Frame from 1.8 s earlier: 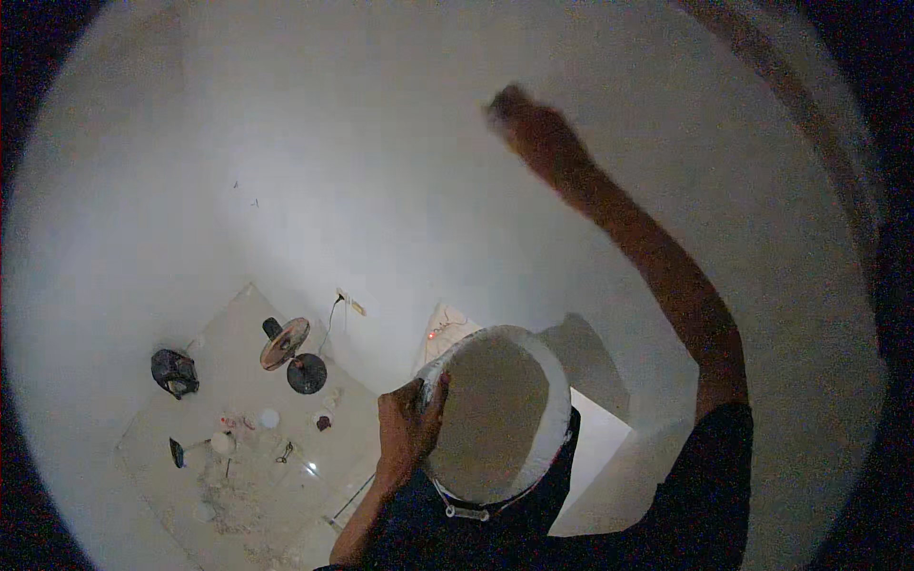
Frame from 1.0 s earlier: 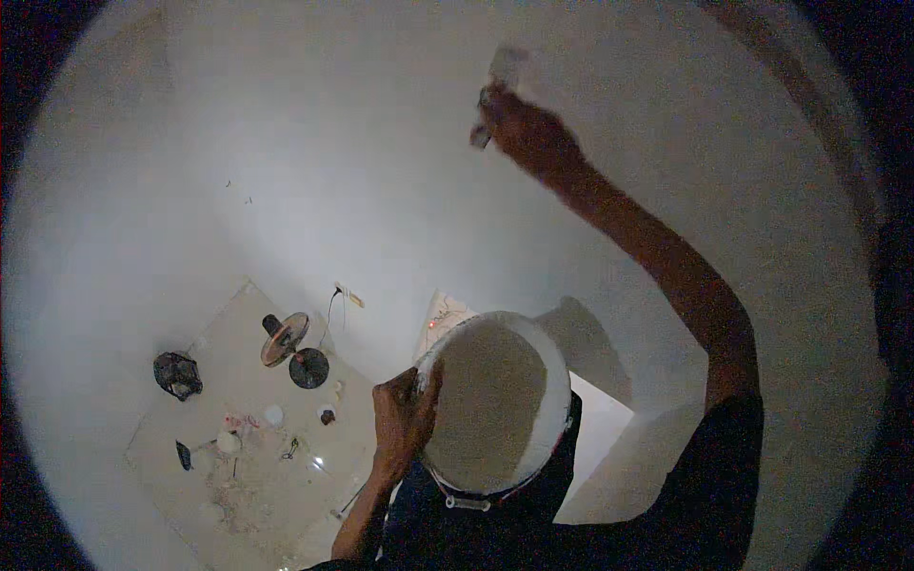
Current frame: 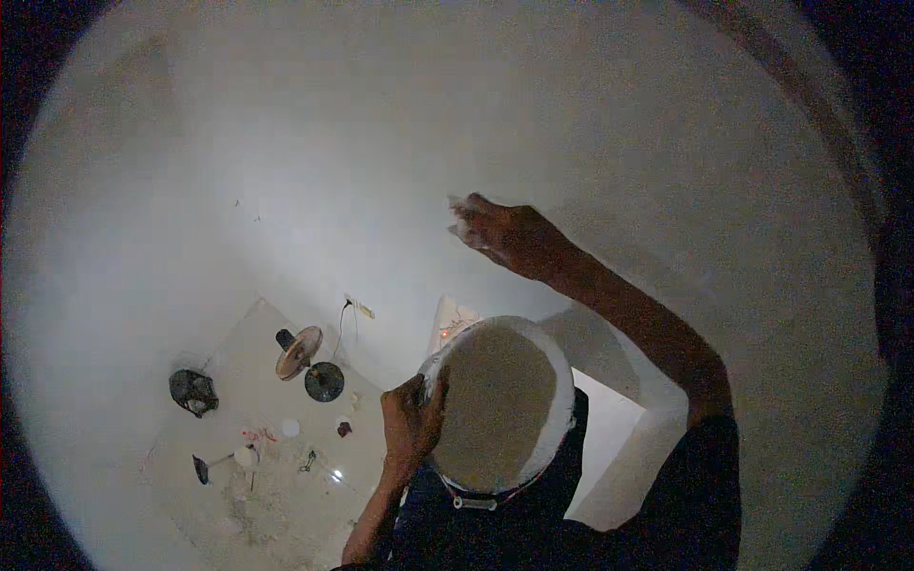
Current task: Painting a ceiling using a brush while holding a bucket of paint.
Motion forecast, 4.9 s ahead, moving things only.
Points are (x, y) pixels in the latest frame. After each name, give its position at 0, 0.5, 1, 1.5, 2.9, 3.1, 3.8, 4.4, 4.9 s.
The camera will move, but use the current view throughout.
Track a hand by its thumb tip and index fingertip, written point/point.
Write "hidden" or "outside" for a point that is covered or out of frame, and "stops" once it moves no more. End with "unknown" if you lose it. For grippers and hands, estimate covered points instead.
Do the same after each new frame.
paint-covered brush: (460, 216) (567, 370) (528, 406) (509, 421) (581, 361) (582, 360) (598, 362) (600, 366) (567, 346)
right hand: (468, 244)/(458, 226) (591, 380)/(589, 372) (533, 405)/(531, 401) (508, 417)/(513, 415) (595, 362)/(596, 357) (596, 360)/(595, 355) (614, 360)/(617, 354) (639, 370)/(638, 358) (594, 340)/(596, 329)

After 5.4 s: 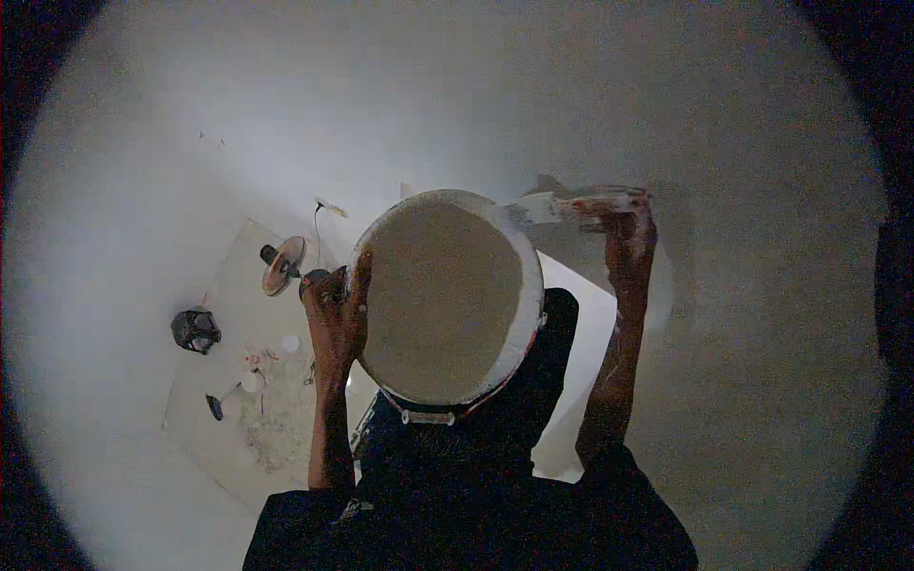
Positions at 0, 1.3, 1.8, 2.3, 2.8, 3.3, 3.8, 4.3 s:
round paint bucket: (446, 300) (436, 312) (425, 310) (423, 309) (421, 312) (426, 314) stops
paint-covered brush: (574, 207) (415, 89) (378, 139) (402, 78) (363, 2) (356, 64) (394, 166) (384, 61)
left hand: (355, 277)/(361, 256) (347, 279)/(346, 316) (348, 277)/(344, 311) (352, 269)/(342, 312) (352, 274)/(338, 308) (355, 269)/(345, 314) (357, 278)/(339, 310) (352, 267)/(342, 304)
right hand: (603, 207)/(608, 196) (424, 129)/(410, 93) (381, 143)/(385, 136) (405, 106)/(401, 106) (361, 35)/(353, 13) (370, 74)/(361, 68) (403, 172)/(404, 168) (386, 95)/(383, 94)

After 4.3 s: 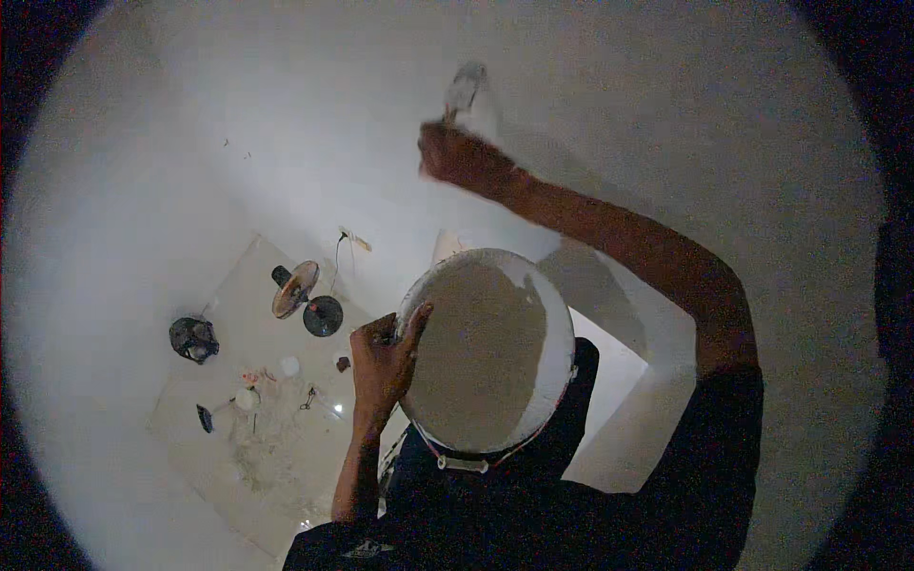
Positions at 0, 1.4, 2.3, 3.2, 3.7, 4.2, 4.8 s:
round paint bucket: (486, 353) (486, 356) (489, 358) (489, 356) (485, 361) (458, 344) (450, 326)
paint-covered brush: (450, 116) (451, 109) (452, 168) (519, 66) (567, 348) (507, 345) (470, 338)
left hand: (417, 310)/(399, 342) (428, 315)/(405, 348) (429, 318)/(406, 348) (438, 316)/(416, 345) (420, 326)/(404, 345) (398, 323)/(383, 331) (396, 301)/(387, 310)
right hand: (449, 149)/(446, 147) (460, 126)/(454, 123) (460, 183)/(454, 176) (525, 109)/(515, 82) (604, 343)/(599, 342) (512, 338)/(518, 336) (460, 340)/(463, 330)

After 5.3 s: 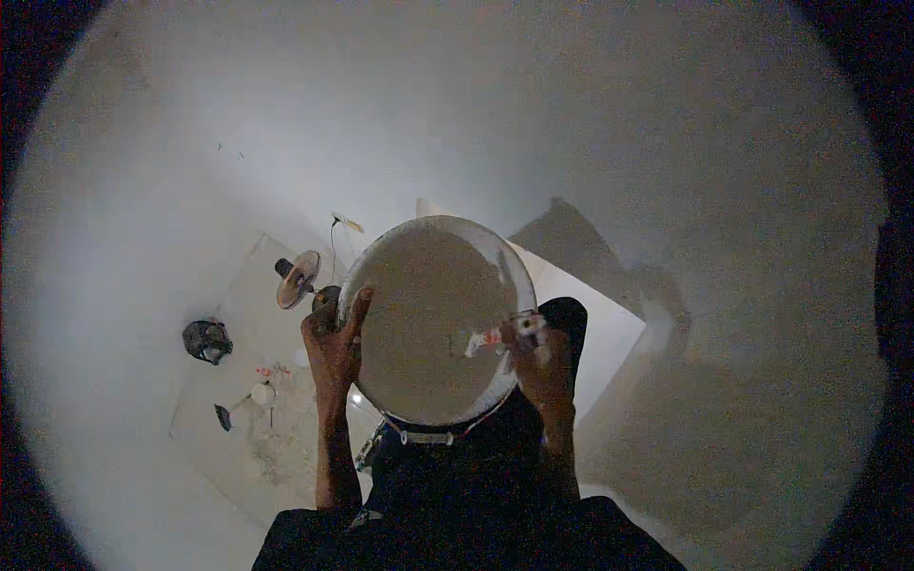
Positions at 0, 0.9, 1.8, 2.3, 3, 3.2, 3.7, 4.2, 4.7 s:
paint-covered brush: (501, 334) (534, 305) (520, 219) (532, 215) (526, 252) (514, 246) (490, 200) (544, 158) (511, 230)
left hand: (366, 297)/(350, 312) (367, 305)/(348, 297) (371, 300)/(358, 312) (368, 297)/(349, 308) (368, 298)/(353, 308) (371, 297)/(355, 306) (375, 297)/(366, 302) (373, 296)/(360, 298) (367, 305)/(352, 315)
right hand: (501, 329)/(509, 331) (557, 295)/(560, 295) (545, 200)/(535, 186) (555, 199)/(547, 183) (555, 240)/(553, 228) (525, 236)/(529, 212) (507, 203)/(507, 177) (570, 160)/(572, 144) (566, 284)/(549, 282)

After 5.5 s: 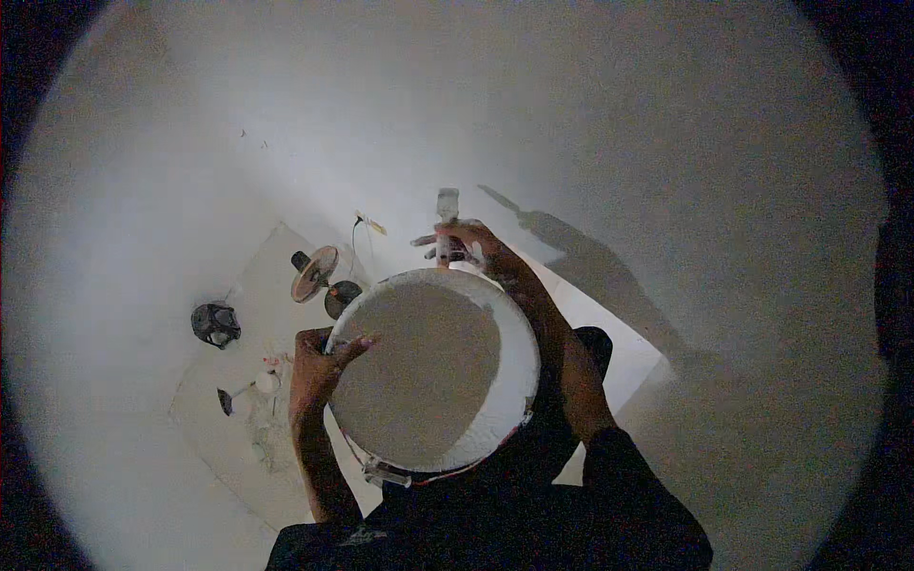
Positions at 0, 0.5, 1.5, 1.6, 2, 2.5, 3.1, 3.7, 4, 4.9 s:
round paint bucket: (433, 373) (443, 374) (424, 378) (425, 378) (430, 377) (427, 375) (423, 378) (414, 378) (418, 375) (426, 374)
paint-covered brush: (446, 228) (434, 191) (434, 136) (451, 148) (439, 168) (462, 203) (455, 110) (416, 155) (447, 162) (461, 183)
left hand: (374, 335)/(352, 338) (386, 339)/(342, 329) (367, 333)/(333, 334) (370, 335)/(338, 336) (360, 337)/(317, 332) (369, 331)/(320, 318) (364, 335)/(318, 317) (363, 335)/(314, 318) (367, 333)/(314, 316) (367, 337)/(324, 318)
right hand: (475, 224)/(443, 223) (439, 179)/(423, 184) (425, 139)/(424, 142) (432, 151)/(430, 154) (425, 166)/(411, 171) (444, 196)/(441, 203) (436, 124)/(428, 139) (415, 148)/(408, 153) (428, 169)/(432, 173) (429, 190)/(427, 197)

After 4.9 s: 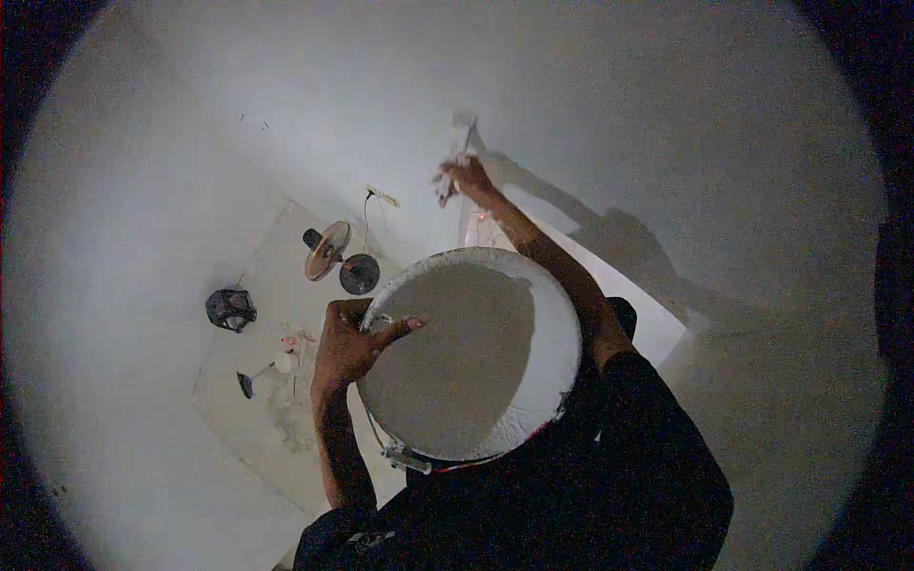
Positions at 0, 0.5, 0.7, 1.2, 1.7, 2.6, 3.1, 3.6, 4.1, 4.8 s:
round paint bucket: (470, 355) (464, 359) (463, 361) (463, 361) (466, 363) (499, 364) (499, 369) (502, 375) (493, 377) (489, 371)
paint-covered brush: (458, 158) (450, 133) (449, 100) (443, 202) (561, 229) (514, 365) (571, 355) (600, 312) (615, 306) (662, 306)
left hand: (412, 333)/(360, 319) (406, 330)/(348, 316) (409, 331)/(350, 315) (411, 332)/(358, 319) (404, 312)/(370, 334) (457, 322)/(417, 337) (443, 330)/(406, 315) (446, 344)/(407, 324) (433, 343)/(389, 324) (432, 341)/(376, 300)
right hand: (429, 170)/(426, 176) (473, 135)/(432, 129) (437, 113)/(426, 119) (459, 204)/(438, 193) (572, 246)/(570, 240) (516, 383)/(520, 361) (567, 358)/(576, 344) (625, 299)/(627, 293) (628, 300)/(632, 286) (682, 308)/(689, 295)

